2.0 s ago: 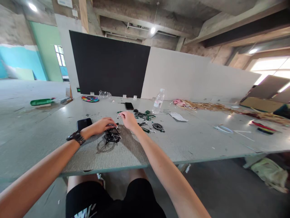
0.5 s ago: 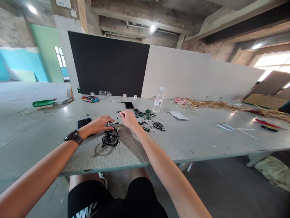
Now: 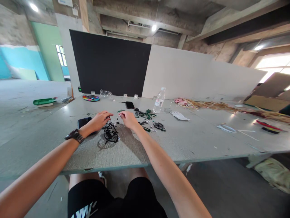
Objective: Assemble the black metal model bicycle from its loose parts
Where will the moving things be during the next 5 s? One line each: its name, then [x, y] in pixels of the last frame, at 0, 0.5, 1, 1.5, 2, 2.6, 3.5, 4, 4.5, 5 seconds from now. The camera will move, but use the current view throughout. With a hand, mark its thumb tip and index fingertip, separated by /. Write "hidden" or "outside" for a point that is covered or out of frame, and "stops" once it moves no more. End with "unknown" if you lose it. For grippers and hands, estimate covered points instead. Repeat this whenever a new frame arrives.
black metal model bicycle: [110, 130] [109, 129] [110, 129] [108, 126] [108, 124] [117, 124] [118, 123] [115, 119] stops
small silver handlebar piece: [120, 114] [119, 116] [117, 117] [116, 117] hidden hidden [124, 111] [126, 108] [122, 109] hidden
left hand: [111, 117]/[114, 116] [108, 113]/[110, 115] [106, 112]/[108, 114] [103, 109]/[105, 110] [103, 109]/[103, 108] [115, 119]/[113, 115] [116, 119]/[114, 116] [113, 115]/[110, 113] [115, 116]/[112, 113] [116, 117]/[113, 115]
right hand: [121, 114]/[118, 115] [120, 116]/[117, 116] [118, 117]/[116, 118] [116, 114]/[119, 121] [111, 123]/[119, 118] [117, 117]/[121, 114] [118, 112]/[121, 111] [123, 108]/[124, 108] [120, 109]/[119, 106] [118, 110]/[113, 109]

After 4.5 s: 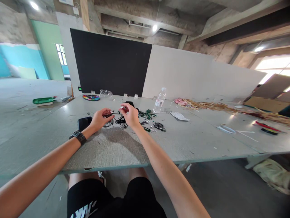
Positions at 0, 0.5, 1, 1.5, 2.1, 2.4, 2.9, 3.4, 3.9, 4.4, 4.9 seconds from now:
small silver handlebar piece: [122, 108] hidden hidden hidden hidden [114, 113] [114, 113] [115, 113] [120, 111] [117, 112] [120, 108]
right hand: [120, 109]/[120, 106] [118, 110]/[113, 109] [116, 112]/[112, 109] [114, 120]/[111, 105] [116, 118]/[111, 108] [116, 118]/[111, 110] [114, 119]/[112, 112] [117, 113]/[113, 112] [121, 110]/[119, 109] [119, 110]/[116, 110] [121, 108]/[119, 107]

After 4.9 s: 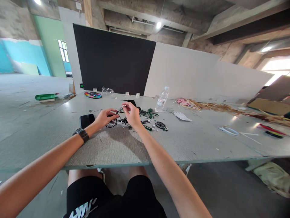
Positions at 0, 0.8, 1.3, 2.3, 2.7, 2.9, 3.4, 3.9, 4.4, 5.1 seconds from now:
small silver handlebar piece: [123, 107] [130, 102] [131, 102] [123, 105] [118, 109] [117, 109] [117, 110] [118, 110] [113, 107] [113, 107]
left hand: [120, 116]/[118, 113] [121, 120]/[120, 116] [121, 120]/[120, 113] [120, 118]/[118, 113] [120, 117]/[118, 113] [119, 117]/[117, 113] [118, 117]/[118, 109] [117, 117]/[119, 109] [115, 113]/[114, 105] [115, 114]/[113, 106]
right hand: [123, 106]/[122, 105] [129, 101]/[128, 101] [129, 101]/[128, 101] [126, 106]/[123, 105] [121, 109]/[118, 109] [121, 110]/[118, 110] [130, 106]/[128, 107] [133, 117]/[132, 116] [131, 106]/[128, 110] [122, 111]/[122, 110]

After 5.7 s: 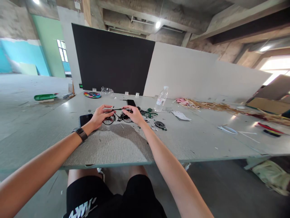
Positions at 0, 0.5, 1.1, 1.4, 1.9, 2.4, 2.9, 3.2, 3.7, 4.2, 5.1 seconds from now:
black metal model bicycle: [118, 116] [117, 113] [115, 114] [117, 116] [119, 117] [119, 117] [118, 118] [117, 117] [111, 111] stops
left hand: [115, 113]/[112, 108] [112, 109]/[112, 102] [111, 105]/[111, 106] [114, 108]/[113, 108] [116, 112]/[113, 113] [117, 113]/[115, 114] [115, 111]/[116, 113] [114, 110]/[115, 112] [108, 105]/[108, 107] [109, 107]/[109, 108] [110, 107]/[110, 109]
right hand: [123, 110]/[122, 109] [123, 108]/[121, 107] [120, 109]/[120, 109] [122, 110]/[121, 109] [123, 113]/[122, 111] [124, 113]/[123, 112] [123, 113]/[122, 111] [123, 112]/[125, 107] [126, 119]/[128, 120] [123, 132]/[124, 128] [134, 120]/[134, 119]

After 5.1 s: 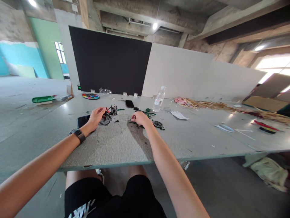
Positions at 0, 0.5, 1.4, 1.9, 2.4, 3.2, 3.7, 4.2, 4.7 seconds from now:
right hand: [132, 120]/[133, 120] [133, 122]/[134, 122] [125, 131]/[121, 131] [125, 131]/[121, 132] [125, 131]/[121, 132] [126, 131]/[121, 132] [126, 130]/[122, 131] [126, 131]/[122, 131] [120, 113]/[116, 115]

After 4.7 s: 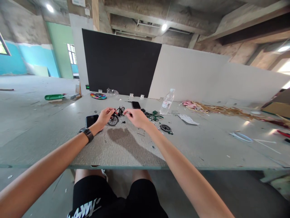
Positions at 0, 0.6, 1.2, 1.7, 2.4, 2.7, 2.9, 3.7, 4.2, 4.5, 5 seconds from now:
right hand: [127, 115]/[124, 116] [122, 114]/[120, 114] stops

